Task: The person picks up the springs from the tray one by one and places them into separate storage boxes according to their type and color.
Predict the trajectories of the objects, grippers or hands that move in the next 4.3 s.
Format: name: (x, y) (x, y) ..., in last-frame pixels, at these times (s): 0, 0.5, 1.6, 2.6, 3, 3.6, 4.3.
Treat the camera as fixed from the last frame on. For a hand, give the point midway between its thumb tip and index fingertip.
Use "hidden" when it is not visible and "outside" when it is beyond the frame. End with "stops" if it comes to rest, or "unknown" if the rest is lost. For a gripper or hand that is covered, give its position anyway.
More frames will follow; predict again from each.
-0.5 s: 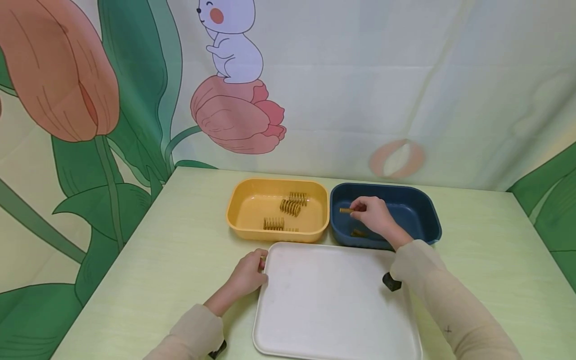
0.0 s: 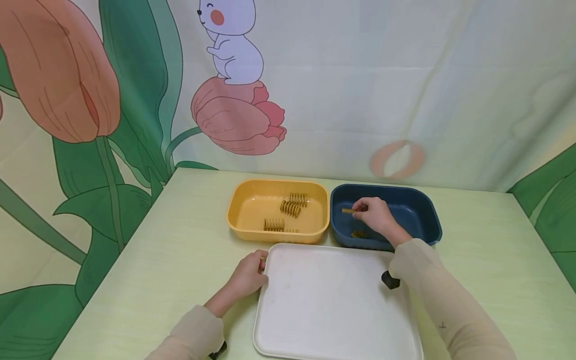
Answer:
small yellow spring: (348, 211) (350, 214) (353, 220) stops
right hand: (339, 209) (340, 212) (344, 216) stops

